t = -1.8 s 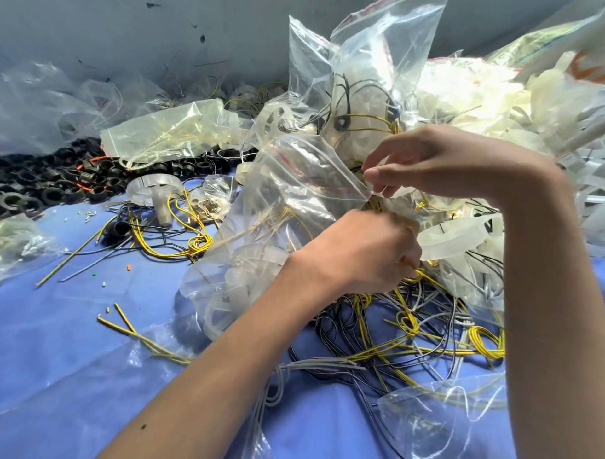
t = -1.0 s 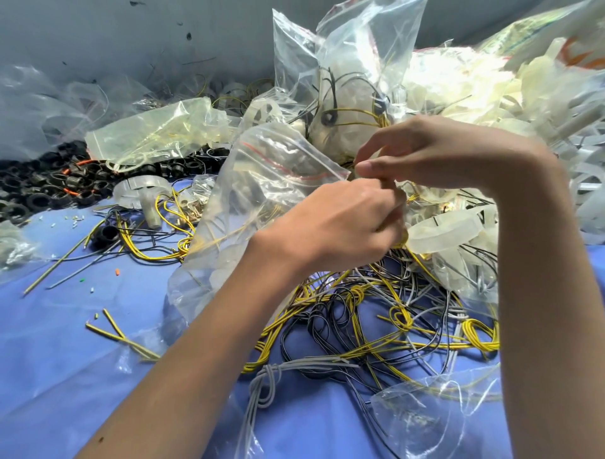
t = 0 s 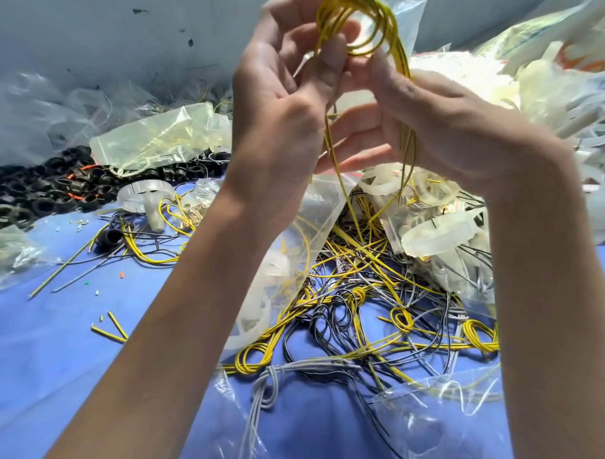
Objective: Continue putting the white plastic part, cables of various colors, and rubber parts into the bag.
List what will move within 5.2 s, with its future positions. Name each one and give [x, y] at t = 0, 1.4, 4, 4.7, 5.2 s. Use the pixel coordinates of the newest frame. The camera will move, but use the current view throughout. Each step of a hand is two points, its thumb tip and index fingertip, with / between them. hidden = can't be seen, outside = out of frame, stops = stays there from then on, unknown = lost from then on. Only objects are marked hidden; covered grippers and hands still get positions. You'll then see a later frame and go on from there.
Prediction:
clear zip bag with white plastic parts: [284, 241] [282, 244] [283, 244] [245, 208] [248, 209]
coiled yellow cable: [364, 33] [310, 220] [310, 220] [250, 189] [251, 199]
left hand: [345, 50]/[340, 27] [370, 142]/[362, 159] [377, 115]/[354, 143] [239, 16]/[241, 66] [296, 70]/[287, 100]
right hand: [361, 72]/[310, 108] [339, 182]/[359, 200] [336, 195]/[332, 198] [342, 147]/[322, 151] [324, 219]/[317, 213]

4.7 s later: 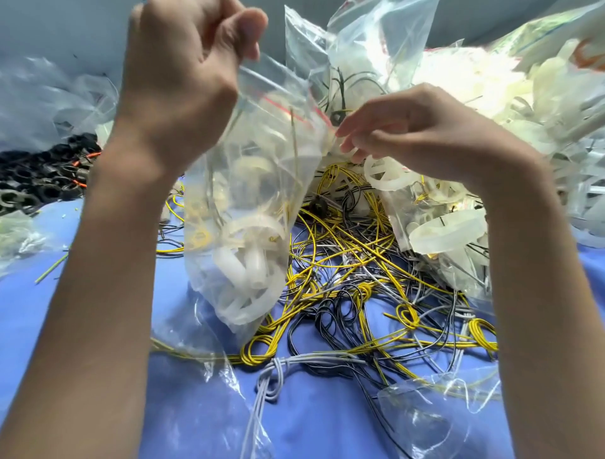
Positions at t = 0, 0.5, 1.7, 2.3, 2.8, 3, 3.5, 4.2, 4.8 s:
clear zip bag with white plastic parts: [253, 199] [254, 200] [261, 206] [264, 171] stops
coiled yellow cable: [260, 180] [258, 191] [270, 192] [241, 164] stops
left hand: outside/[257, 51] [313, 57]/[301, 89] [334, 91]/[321, 102] [350, 248]/[331, 245] [357, 250]/[353, 223] [364, 256]/[365, 233] [373, 234]/[363, 225] [363, 243]/[365, 229] [366, 234]/[365, 221]
right hand: [354, 139]/[334, 143] [333, 213]/[325, 206] [357, 229]/[367, 236] [389, 208]/[391, 219] [385, 207]/[389, 215] [386, 209]/[391, 216] [388, 205]/[385, 208] [385, 206]/[386, 213] [390, 202]/[384, 210]

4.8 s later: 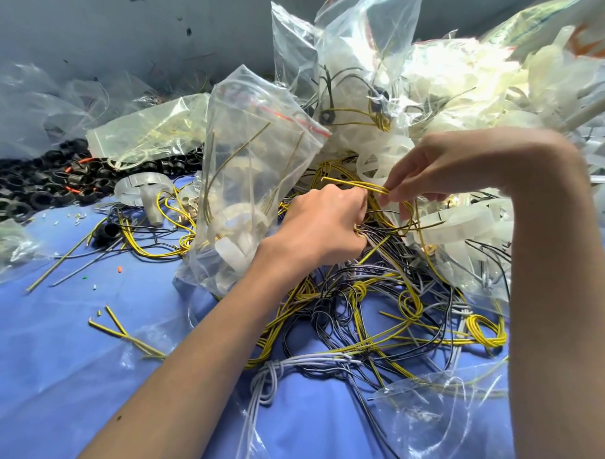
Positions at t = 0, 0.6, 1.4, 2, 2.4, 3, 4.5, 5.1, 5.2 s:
gray cable bundle: hidden hidden [357, 215] [360, 205] [361, 195] [369, 159] [371, 85] [329, 14] [287, 15]
knotted yellow cable with long tails: [409, 305] [419, 307] [416, 285] [410, 263] [423, 244] [405, 211] [433, 114] [366, 176] [365, 181]
left hand: [360, 231]/[358, 218] [367, 235]/[357, 218] [358, 215]/[340, 197] [355, 184]/[339, 175] [372, 173]/[352, 160] [342, 142]/[348, 125] [370, 99]/[368, 114] [337, 17]/[347, 48] outside/[320, 38]
right hand: [382, 198]/[377, 207] [386, 189]/[386, 198] [355, 204]/[351, 187] [369, 194]/[343, 181] [352, 190]/[352, 187] [375, 142]/[372, 155] [446, 23]/[419, 45] [393, 109]/[390, 111] [392, 127]/[392, 132]

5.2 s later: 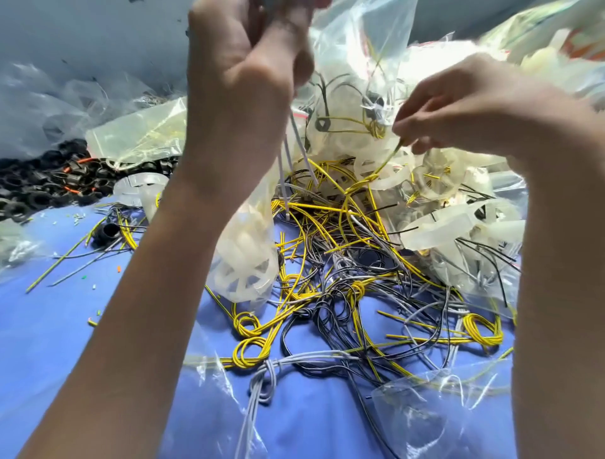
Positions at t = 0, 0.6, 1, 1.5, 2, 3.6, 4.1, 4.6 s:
clear zip bag with white plastic parts: [248, 227] [248, 227] [248, 227] [248, 227] [248, 227] [248, 227] [248, 227] [253, 207]
gray cable bundle: [288, 19] [343, 53] [333, 46] [328, 74] [339, 90] [330, 79] [336, 73] [372, 42]
knotted yellow cable with long tails: [364, 182] [324, 331] stops
left hand: [303, 3]/[320, 41] [353, 52]/[363, 85] [352, 51]/[359, 65] [338, 67]/[337, 38] [326, 80]/[330, 76] [325, 64]/[347, 57] [324, 67]/[351, 49] [279, 12]/[309, 19]
right hand: [391, 129]/[390, 134] [362, 66]/[353, 90] [319, 125]/[332, 93] [354, 95]/[344, 101] [358, 64]/[345, 61] [341, 80]/[331, 53] [338, 87]/[318, 63] [363, 46]/[325, 23]

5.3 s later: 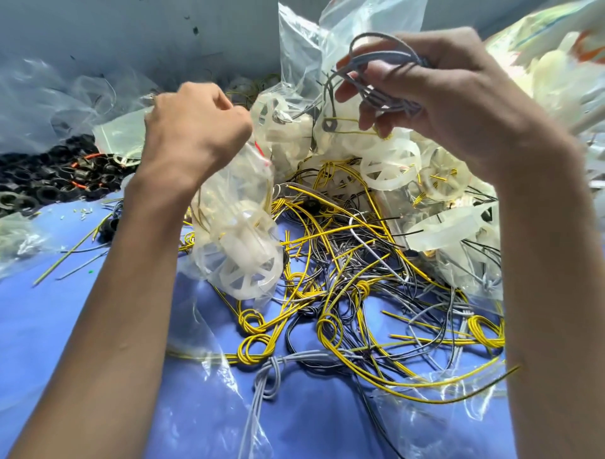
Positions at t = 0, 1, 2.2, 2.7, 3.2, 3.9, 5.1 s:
clear zip bag with white plastic parts: [236, 213] [299, 190] [309, 188] [310, 183] [299, 195] [318, 185] [346, 192]
coiled yellow cable: hidden hidden [313, 202] [310, 204] [313, 205] [317, 207] [360, 182]
gray cable bundle: [383, 76] [349, 129] [355, 132] [329, 187] [303, 188] [345, 189] [367, 177]
left hand: [233, 115]/[233, 121] [293, 122]/[357, 80] [306, 120]/[363, 98] [298, 129]/[356, 104] [248, 159]/[327, 142] [312, 112]/[355, 89] [330, 194]/[328, 190]
right hand: [365, 77]/[338, 83] [347, 167]/[312, 147] [352, 165]/[326, 135] [347, 172]/[324, 176] [315, 203]/[304, 212] [321, 139]/[362, 202] [396, 156]/[388, 158]

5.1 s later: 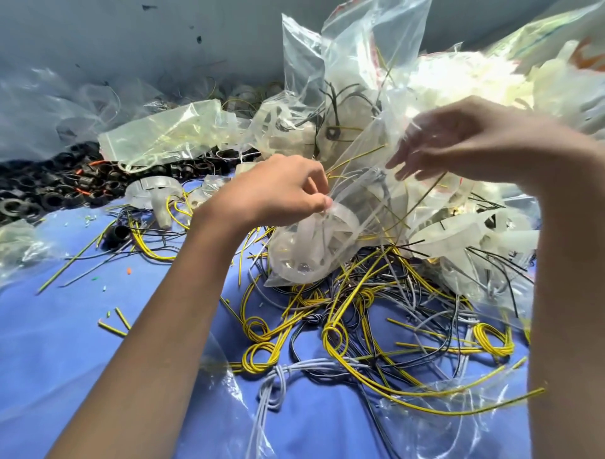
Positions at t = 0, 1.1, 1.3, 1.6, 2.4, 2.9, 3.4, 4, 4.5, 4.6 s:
clear zip bag with white plastic parts: [350, 199] [351, 195] [349, 196] [348, 197] [331, 197] [331, 198] [328, 198] [322, 205] stops
coiled yellow cable: [364, 189] [367, 191] [367, 191] [367, 191] [350, 198] [348, 200] stops
gray cable bundle: [371, 185] [367, 181] [366, 180] [367, 180] [345, 188] [343, 191] [343, 191] [341, 196] stops
left hand: [334, 201]/[331, 197] [316, 208]/[320, 197] [320, 217]/[324, 197] [319, 215]/[315, 203] [284, 212]/[299, 201] [282, 210]/[290, 201] [292, 201]/[293, 199] stops
right hand: [399, 164]/[392, 166] [407, 142]/[393, 144] [398, 137]/[387, 143] [393, 137]/[381, 145] [395, 137]/[386, 145] [385, 142]/[381, 158] [374, 148]/[378, 168] [350, 162]/[352, 186] stops

